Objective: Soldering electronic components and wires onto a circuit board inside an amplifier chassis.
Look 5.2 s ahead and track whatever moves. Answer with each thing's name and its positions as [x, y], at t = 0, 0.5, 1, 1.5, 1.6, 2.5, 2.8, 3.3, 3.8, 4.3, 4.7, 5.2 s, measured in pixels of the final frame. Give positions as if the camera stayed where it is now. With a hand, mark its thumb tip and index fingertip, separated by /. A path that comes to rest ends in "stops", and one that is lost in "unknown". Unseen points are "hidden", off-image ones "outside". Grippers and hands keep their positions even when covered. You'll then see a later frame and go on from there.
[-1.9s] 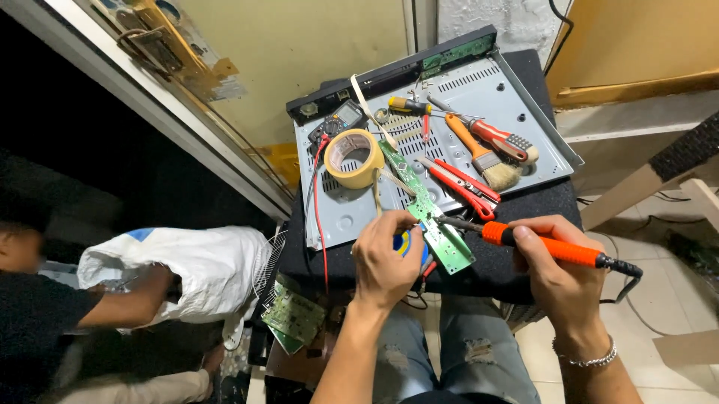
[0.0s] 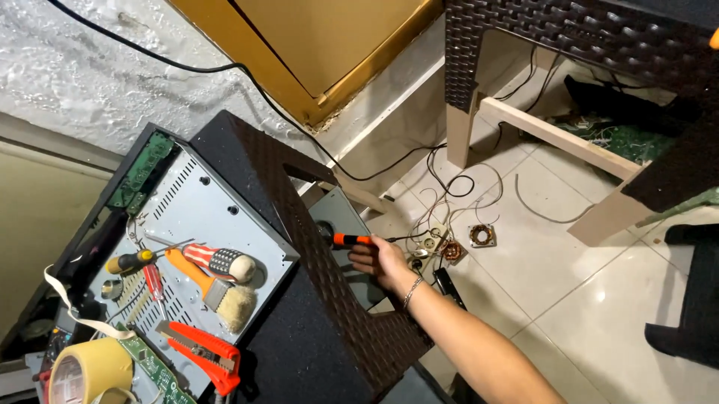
long green circuit board: [160, 376] [160, 376] [160, 376] [160, 376] [160, 376] [170, 377] [164, 385] [166, 384] [174, 395] stops
red utility knife: [202, 352] [202, 352] [202, 352] [202, 352] [202, 352] [202, 352] [202, 352] [202, 352] [205, 304] [173, 291] [166, 299] [179, 322]
right hand: [369, 234]/[358, 240] [373, 233]/[375, 237] [470, 292]/[461, 291] outside/[224, 403] outside [190, 378]/[181, 384] [174, 390]/[173, 393] [199, 373]/[195, 391] [206, 343]/[211, 306] [166, 336]/[156, 300] [147, 339]/[145, 305] [143, 354]/[139, 328]

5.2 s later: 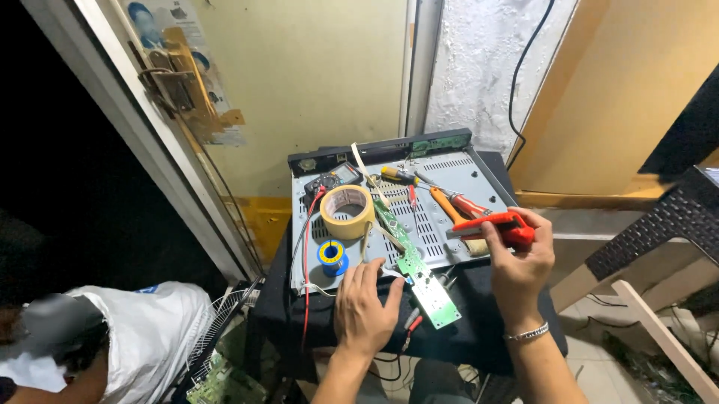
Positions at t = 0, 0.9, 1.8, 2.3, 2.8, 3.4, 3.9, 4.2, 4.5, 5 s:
red utility knife: [494, 228] [483, 234] [493, 241] [490, 242] [480, 253] [492, 248] [490, 254] [485, 246] [486, 247] [473, 224]
left hand: [400, 279]/[384, 262] [431, 310]/[389, 250] [431, 307]/[392, 245] [432, 307]/[393, 247] [430, 306]/[394, 247] [430, 304]/[385, 244] unknown
right hand: [487, 225]/[513, 211] [440, 242]/[434, 235] [446, 255]/[438, 251] [446, 250]/[435, 243] [435, 255]/[426, 248] [450, 240]/[444, 229] [452, 238]/[448, 222] [451, 238]/[448, 226] [452, 240]/[447, 229] [430, 244]/[424, 233]

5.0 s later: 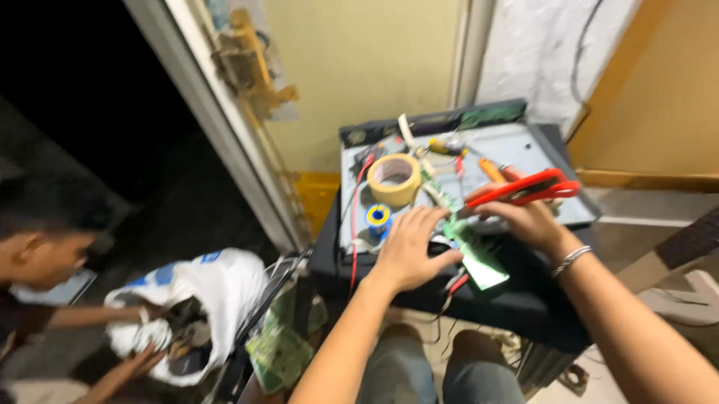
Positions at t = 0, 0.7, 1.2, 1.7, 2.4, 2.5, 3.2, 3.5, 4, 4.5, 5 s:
red utility knife: [521, 192] [522, 199] [520, 201] [520, 205] [521, 207] [523, 206] [524, 196] [522, 198] [521, 201] [516, 207] [515, 204]
left hand: [463, 255]/[447, 211] [457, 247]/[446, 222] [457, 247]/[447, 222] [457, 248]/[448, 221] [475, 245]/[448, 217] [478, 245]/[449, 216] [453, 240]/[431, 206] [452, 240]/[431, 207] [452, 241]/[432, 208] [449, 243]/[436, 212] [449, 244]/[434, 217]

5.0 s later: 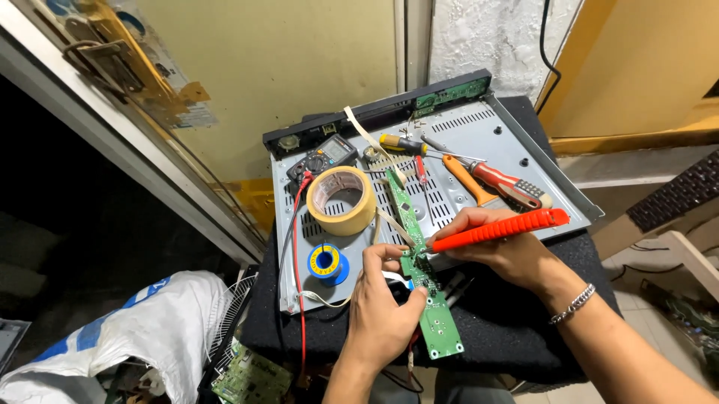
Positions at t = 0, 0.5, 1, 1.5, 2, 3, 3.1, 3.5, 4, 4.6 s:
red utility knife: [498, 230] [499, 228] [508, 218] [501, 225] [499, 226] [500, 246] [500, 247] [503, 222] [505, 231] [501, 234]

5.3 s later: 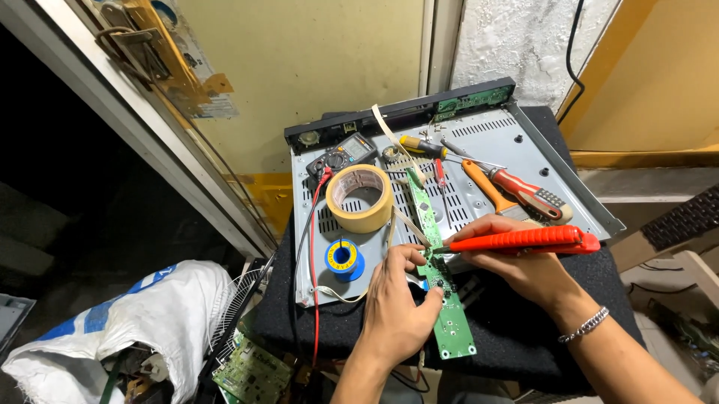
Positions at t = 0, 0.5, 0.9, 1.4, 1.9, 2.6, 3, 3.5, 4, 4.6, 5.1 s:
red utility knife: [521, 240] [520, 241] [514, 231] [514, 218] [516, 214] [522, 223] [522, 225] [520, 234] [512, 211] [523, 206] [518, 218]
right hand: [463, 252]/[453, 243] [464, 255]/[453, 244] [462, 251]/[456, 244] [466, 244]/[459, 237] [469, 239]/[462, 233] [464, 240]/[460, 233] [464, 244]/[458, 234] [464, 251]/[454, 243] [464, 239]/[457, 232] [470, 231]/[465, 228] [463, 240]/[458, 233]

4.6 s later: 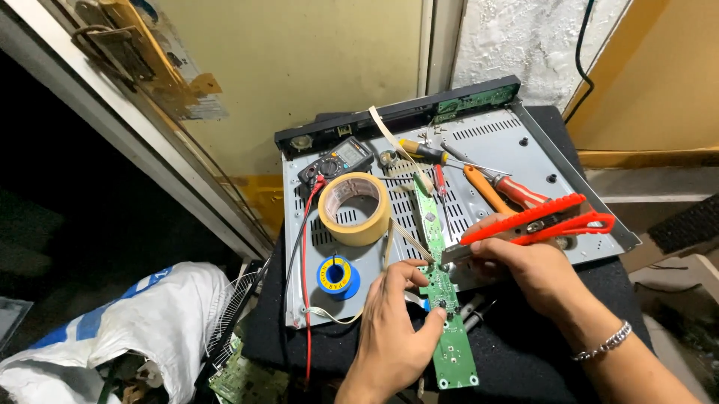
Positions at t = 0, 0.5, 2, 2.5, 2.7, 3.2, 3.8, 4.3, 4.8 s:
red utility knife: [531, 223] [526, 236] [528, 250] [536, 245] [536, 246] [534, 254] [534, 259] [523, 268] [525, 267]
right hand: [474, 249]/[468, 245] [466, 259]/[461, 250] [470, 271]/[458, 259] [474, 261]/[465, 249] [476, 260]/[465, 248] [472, 269]/[461, 258] [467, 275]/[456, 265] [461, 282]/[449, 270] [462, 282]/[452, 271]

